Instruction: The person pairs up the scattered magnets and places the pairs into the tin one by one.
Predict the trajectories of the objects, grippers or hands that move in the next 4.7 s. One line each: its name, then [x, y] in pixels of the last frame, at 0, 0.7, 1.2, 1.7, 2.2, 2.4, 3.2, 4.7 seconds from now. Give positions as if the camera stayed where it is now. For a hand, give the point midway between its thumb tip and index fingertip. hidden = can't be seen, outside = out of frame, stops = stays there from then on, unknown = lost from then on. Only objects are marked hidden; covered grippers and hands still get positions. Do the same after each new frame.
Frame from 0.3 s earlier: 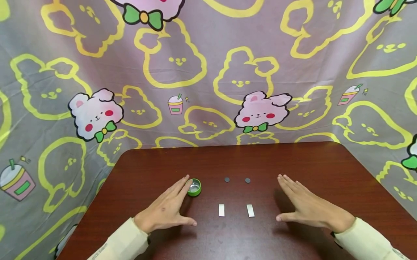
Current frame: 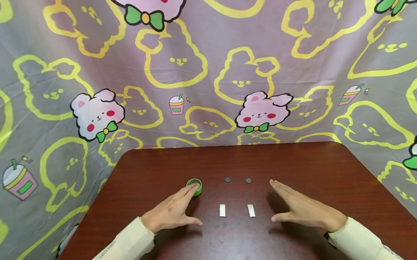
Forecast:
silver rectangular magnet: [222, 210] [222, 210] [222, 210] [222, 210] [224, 209] [227, 209] [233, 208] [235, 208]
silver rectangular magnet: [251, 210] [251, 210] [251, 210] [251, 210] [248, 209] [247, 209] [242, 208] [240, 208]
left hand: [200, 204] [209, 207] [212, 206] [220, 209] [225, 211] [228, 210] [235, 209] [198, 185]
right hand: [272, 200] [260, 207] [257, 207] [251, 210] [247, 211] [245, 210] [241, 209] [239, 210]

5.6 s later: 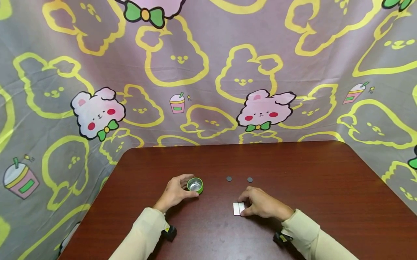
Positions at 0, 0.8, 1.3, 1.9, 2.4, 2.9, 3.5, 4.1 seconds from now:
silver rectangular magnet: [236, 209] [234, 208] [223, 196] [210, 186] [201, 185] [197, 184] [194, 186] [194, 187]
silver rectangular magnet: [242, 209] [240, 207] [229, 195] [215, 185] [206, 184] [201, 183] [198, 185] [198, 186]
right hand: [240, 210] [238, 206] [226, 195] [213, 185] [204, 184] [200, 183] [199, 183] [199, 187]

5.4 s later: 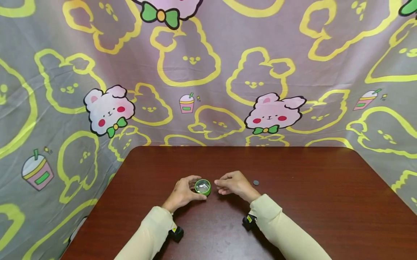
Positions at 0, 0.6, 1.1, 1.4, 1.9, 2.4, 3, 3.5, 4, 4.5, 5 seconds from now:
dark round magnet: [256, 183] [256, 183] [256, 183] [256, 183] [256, 183] [256, 182] [252, 183] [248, 184] stops
left hand: [204, 188] [216, 181] [230, 180] [234, 179] [236, 180] [237, 181] [238, 181] [240, 182] [242, 182] [238, 180] [226, 175]
right hand: [215, 184] [230, 184] [244, 181] [250, 180] [256, 180] [256, 182] [253, 183] [249, 183] stops

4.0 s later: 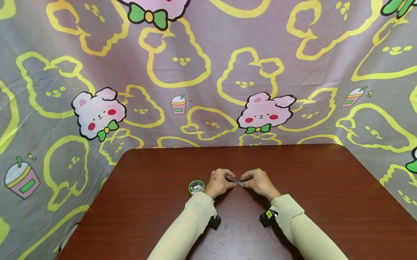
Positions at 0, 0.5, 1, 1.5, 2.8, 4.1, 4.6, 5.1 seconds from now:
dark round magnet: [236, 183] [235, 182] [235, 183] [235, 183] [238, 187] [239, 188] [232, 183] [216, 180]
dark round magnet: [240, 183] [240, 182] [241, 183] [240, 183] [241, 184] [241, 185] [234, 180] [220, 178]
left hand: [235, 182] [232, 180] [219, 175] [204, 179] [198, 189] stops
right hand: [241, 182] [243, 182] [241, 184] [241, 185] [241, 184] [240, 186] [234, 181] [218, 178]

